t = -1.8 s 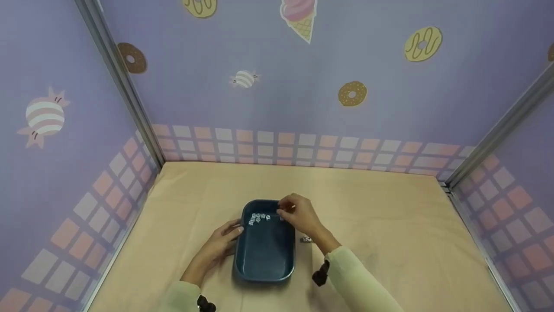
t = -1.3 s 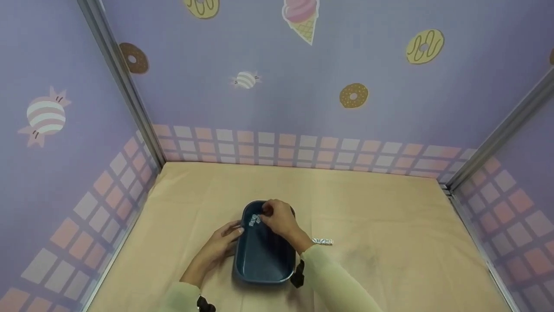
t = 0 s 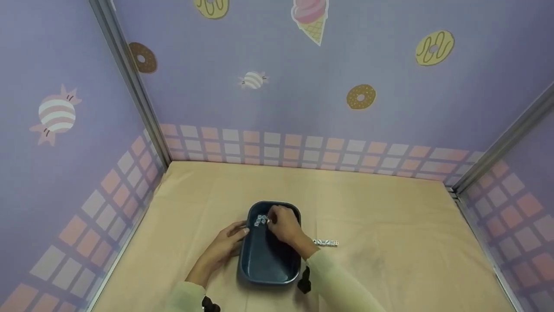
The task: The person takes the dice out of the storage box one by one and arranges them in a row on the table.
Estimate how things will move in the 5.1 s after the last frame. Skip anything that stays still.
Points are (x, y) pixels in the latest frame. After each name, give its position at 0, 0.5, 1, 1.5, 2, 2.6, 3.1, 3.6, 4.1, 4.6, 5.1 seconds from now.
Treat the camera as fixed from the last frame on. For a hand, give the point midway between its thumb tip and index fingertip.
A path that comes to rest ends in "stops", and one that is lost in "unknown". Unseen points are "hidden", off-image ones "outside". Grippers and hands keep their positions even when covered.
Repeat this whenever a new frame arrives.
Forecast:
small white die: (269, 221) (317, 220) (341, 238) (340, 243) stops
small white die: (288, 220) (288, 220) (288, 220) (288, 220) (288, 220) (288, 220) hidden hidden hidden hidden (279, 228)
right hand: (266, 216) (313, 216) (337, 234) (335, 239) (336, 239) (295, 212) (271, 207) (272, 209) (268, 216) (271, 227) (275, 224)

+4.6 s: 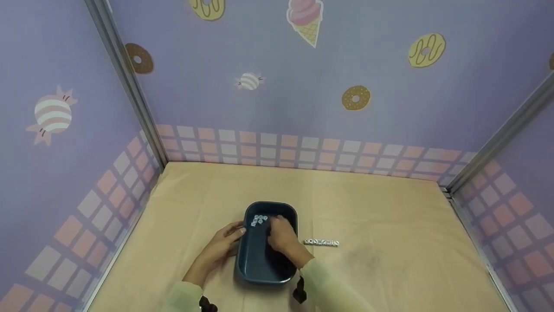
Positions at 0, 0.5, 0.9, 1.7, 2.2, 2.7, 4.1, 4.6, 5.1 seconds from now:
small white die: hidden (275, 228) (329, 231) (337, 238) (341, 243) (340, 243) hidden (340, 244) (340, 244)
right hand: (268, 227) (271, 224) (325, 227) (334, 237) (335, 239) (336, 235) (304, 207) (260, 206) (257, 215)

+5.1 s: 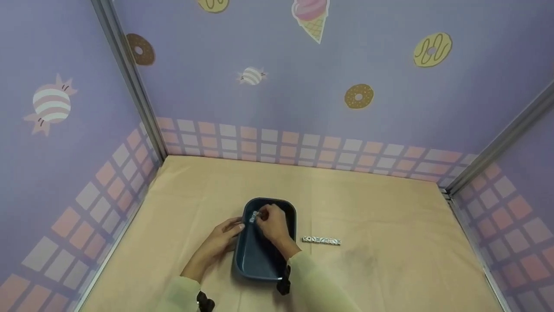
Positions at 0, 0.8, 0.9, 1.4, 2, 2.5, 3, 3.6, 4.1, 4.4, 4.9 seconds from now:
small white die: (259, 219) (258, 221) (257, 221) (305, 217) (345, 236) (343, 242) stops
right hand: (256, 212) (256, 217) (255, 216) (301, 213) (339, 233) (339, 239) (339, 239) (291, 211) (264, 204) (260, 205) (260, 211)

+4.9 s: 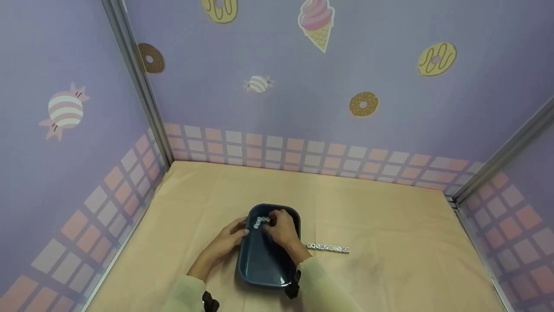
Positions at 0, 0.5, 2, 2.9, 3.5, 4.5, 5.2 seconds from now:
small white die: (267, 220) (267, 228) (353, 242) (352, 250) hidden (352, 251) (352, 251)
right hand: (264, 217) (264, 224) (348, 239) (347, 248) (319, 222) (257, 219) (251, 225)

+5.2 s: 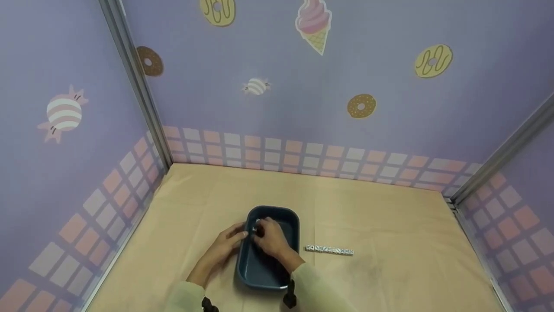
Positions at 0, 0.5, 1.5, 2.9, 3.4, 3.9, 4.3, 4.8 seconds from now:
small white die: (255, 233) (256, 236) (356, 242) hidden (355, 253) stops
right hand: (250, 227) (252, 232) (351, 238) (340, 233) (280, 211) (260, 215) (258, 224) (257, 226)

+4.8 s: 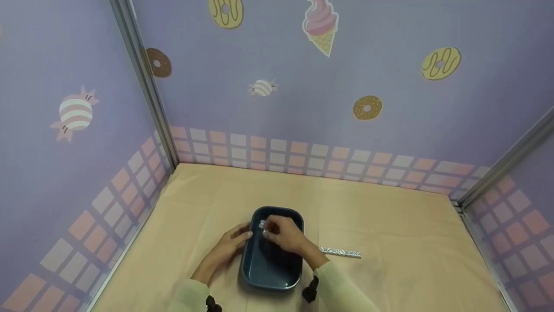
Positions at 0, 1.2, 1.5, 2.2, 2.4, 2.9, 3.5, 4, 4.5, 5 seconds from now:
small white die: (265, 231) (364, 255) stops
small white die: (262, 222) (262, 222) (262, 222) (262, 222) (262, 222) hidden hidden (307, 229) (369, 245) (369, 256)
right hand: (262, 227) (361, 252) (359, 253) (300, 220) (278, 214) (260, 218) (264, 228) (303, 226) (363, 241) (364, 253)

